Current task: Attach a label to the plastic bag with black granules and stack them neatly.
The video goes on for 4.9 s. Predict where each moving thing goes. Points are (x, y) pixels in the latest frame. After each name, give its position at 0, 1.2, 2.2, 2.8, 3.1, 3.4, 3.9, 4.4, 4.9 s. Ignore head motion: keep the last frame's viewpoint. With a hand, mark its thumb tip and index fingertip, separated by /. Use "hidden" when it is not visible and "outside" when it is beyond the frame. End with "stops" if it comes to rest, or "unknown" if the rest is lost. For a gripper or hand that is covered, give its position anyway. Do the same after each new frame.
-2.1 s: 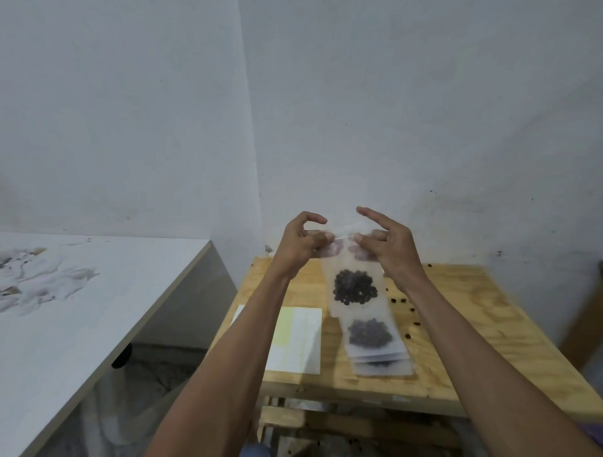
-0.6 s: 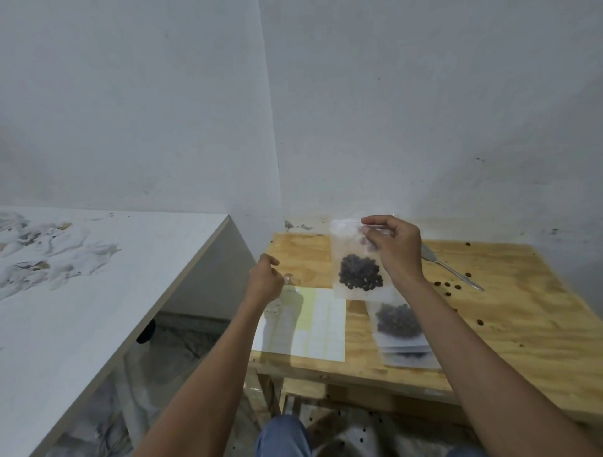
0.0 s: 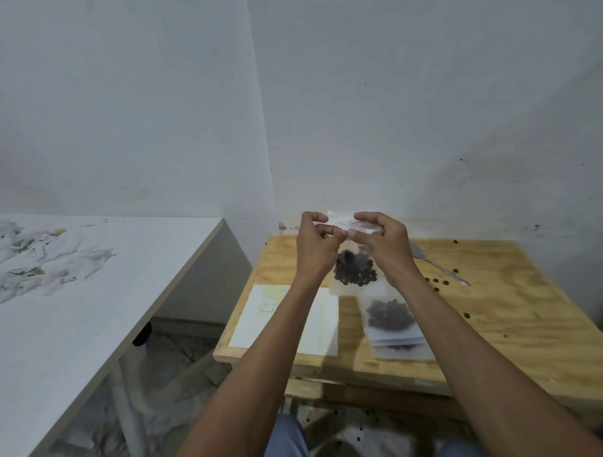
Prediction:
translucent pouch of black granules: (354, 259) (353, 252) (287, 255) (288, 267) stops
translucent pouch of black granules: (387, 312) (387, 312) (387, 312) (390, 309) (393, 311) (394, 305) (374, 262) (350, 257) (348, 265)
small white label: (343, 229) (350, 229) (283, 247) (286, 251) stops
left hand: (341, 233)/(325, 222) (343, 240)/(344, 224) (283, 247)/(278, 242) (384, 298)/(363, 295) (382, 298)/(367, 296) (379, 290)/(380, 290) (340, 238)/(334, 241) (258, 301)/(256, 277) (262, 292)/(253, 279)
right hand: (348, 229)/(354, 216) (358, 225)/(355, 216) (299, 247)/(302, 240) (399, 293)/(412, 290) (403, 307)/(412, 307) (405, 300)/(415, 304) (383, 254)/(383, 241) (358, 254)/(353, 239) (355, 257)/(350, 244)

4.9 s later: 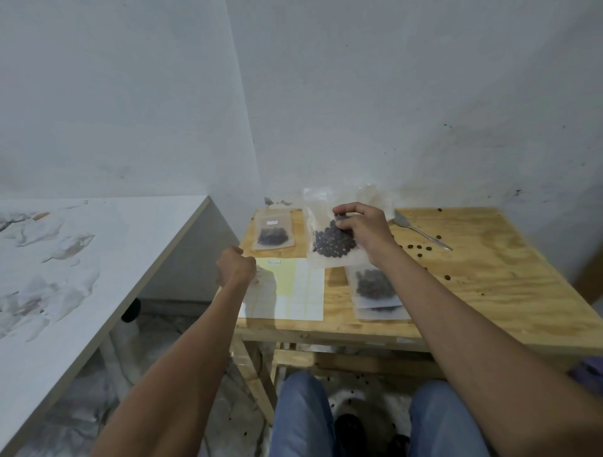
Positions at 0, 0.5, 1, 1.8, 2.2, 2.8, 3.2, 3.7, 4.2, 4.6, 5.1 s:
translucent pouch of black granules: (332, 232) (330, 231) (338, 227) (292, 228) (270, 223) (278, 223) (270, 234) stops
translucent pouch of black granules: (374, 282) (374, 282) (374, 282) (374, 282) (374, 282) (374, 282) (374, 282) (379, 269) (316, 228) (299, 231) (307, 235)
small white label: hidden (318, 219) (332, 218) (292, 217) (270, 218) (272, 221) stops
left hand: (249, 264)/(240, 252) (313, 217)/(301, 208) (331, 218)/(325, 212) (285, 227)/(281, 213) (263, 224)/(252, 217) (277, 222)/(277, 220) (360, 250)/(345, 253) (356, 263)/(358, 261) (269, 239)/(260, 234) (254, 277)/(242, 255) (270, 235)/(256, 223)
right hand: (339, 224)/(333, 212) (342, 223)/(334, 211) (338, 217)/(342, 209) (303, 232)/(301, 211) (281, 224)/(284, 210) (301, 221)/(300, 214) (376, 249)/(385, 251) (392, 259)/(387, 262) (332, 228)/(322, 211) (315, 230)/(306, 215) (322, 234)/(314, 219)

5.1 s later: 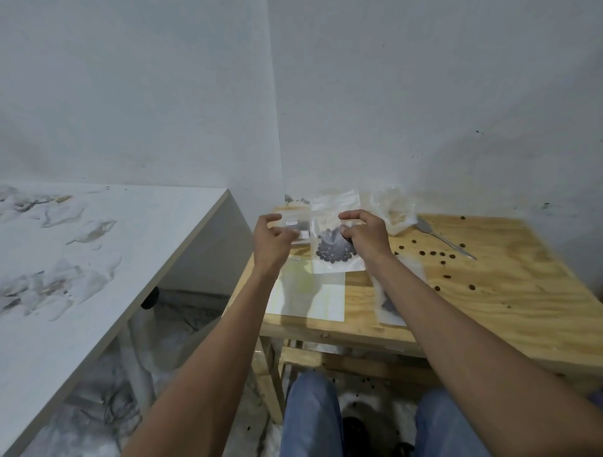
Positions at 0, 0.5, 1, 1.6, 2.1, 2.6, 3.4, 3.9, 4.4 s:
translucent pouch of black granules: (334, 235) (347, 236) (345, 238) (295, 217) (297, 222) stops
translucent pouch of black granules: (390, 300) (390, 300) (390, 300) (390, 300) (390, 300) (390, 300) (398, 260) (352, 233) (332, 243)
small white label: (301, 233) (341, 226) (343, 229) (294, 207) (294, 217) stops
left hand: (295, 233)/(280, 219) (334, 227)/(326, 211) (335, 230)/(339, 221) (292, 219)/(278, 206) (290, 220)/(281, 218) (374, 250)/(356, 257) (376, 258)/(386, 252) (279, 250)/(276, 240) (264, 274)/(258, 261)
right hand: (347, 235)/(340, 219) (343, 225)/(349, 216) (347, 228)/(347, 219) (303, 220)/(306, 205) (299, 222)/(305, 212) (388, 238)/(392, 242) (410, 251)/(410, 252) (361, 222)/(360, 211) (339, 234)/(336, 224)

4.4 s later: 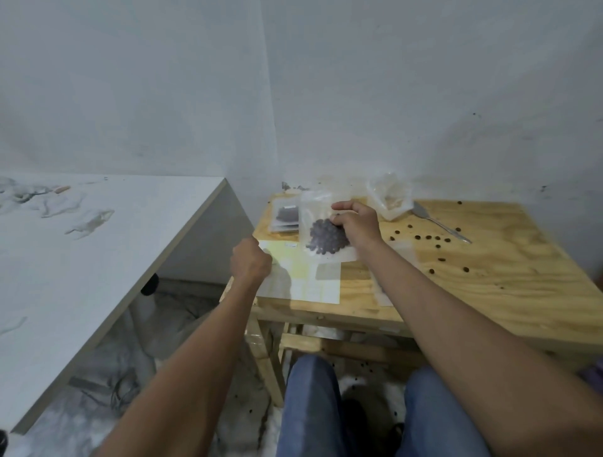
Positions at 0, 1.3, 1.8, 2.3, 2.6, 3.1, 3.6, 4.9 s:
translucent pouch of black granules: (327, 228) (329, 228) (292, 200) stops
translucent pouch of black granules: (388, 278) (388, 278) (388, 278) (388, 278) (388, 278) (398, 279) (361, 227) (340, 223)
small white label: hidden (329, 220) (292, 196) (293, 201) stops
left hand: (261, 260)/(255, 247) (319, 225)/(320, 213) (285, 199)/(277, 195) (285, 198)/(278, 195) (346, 218)/(340, 220) (401, 273)/(380, 261) (332, 222)/(326, 216) (330, 209)/(316, 193)
right hand: (334, 219)/(331, 209) (338, 221)/(330, 207) (299, 205)/(305, 191) (304, 201)/(308, 199) (355, 213)/(357, 218) (410, 267)/(419, 268) (370, 225)/(365, 213) (351, 216)/(341, 205)

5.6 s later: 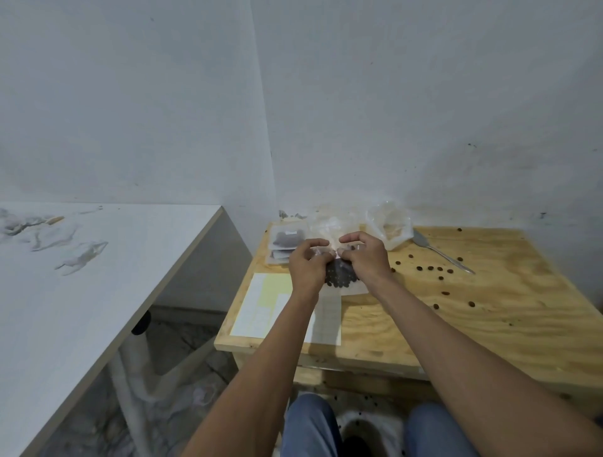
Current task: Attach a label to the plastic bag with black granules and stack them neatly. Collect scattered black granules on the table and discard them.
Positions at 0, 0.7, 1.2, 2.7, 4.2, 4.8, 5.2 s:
translucent pouch of black granules: (339, 260) (290, 231) (296, 233) (291, 234) stops
small white label: (336, 253) (290, 223) (292, 230) stops
loose black granules: (433, 269) (433, 269) (433, 269) (433, 269) (433, 269) (414, 268) (412, 268)
left hand: (330, 255)/(329, 244) (280, 227)/(279, 224) (283, 227)/(279, 224) (374, 281)/(346, 257) (373, 283)/(347, 262) stops
right hand: (341, 251)/(340, 241) (297, 233)/(299, 222) (303, 231)/(305, 223) (383, 244)/(373, 250) (398, 292)/(405, 293) (398, 259)/(402, 264) (403, 257)/(404, 267)

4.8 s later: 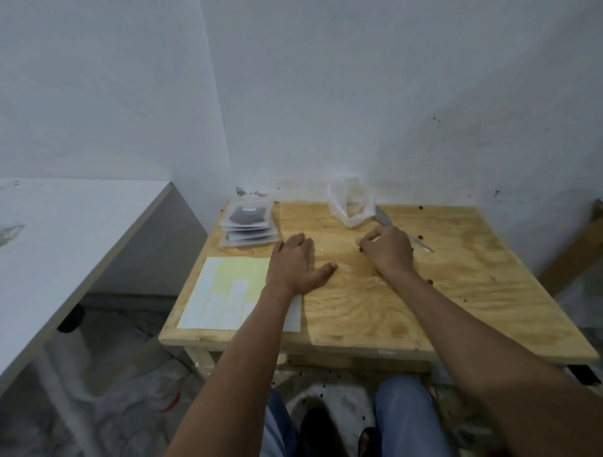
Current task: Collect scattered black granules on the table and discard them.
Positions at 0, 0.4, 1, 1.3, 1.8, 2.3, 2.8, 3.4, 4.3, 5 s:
loose black granules: (377, 247) (374, 247) (372, 239) (368, 244) (376, 233) (398, 231) (392, 240) (390, 219) (392, 223) (401, 242)
right hand: (360, 239)/(365, 244) (366, 236)/(367, 246) (359, 233)/(362, 234) (356, 240)/(361, 241) (369, 220)/(365, 234) (388, 225)/(390, 233) (387, 232)/(386, 248) (386, 205)/(382, 230) (397, 214)/(386, 221) (382, 236)/(402, 251)

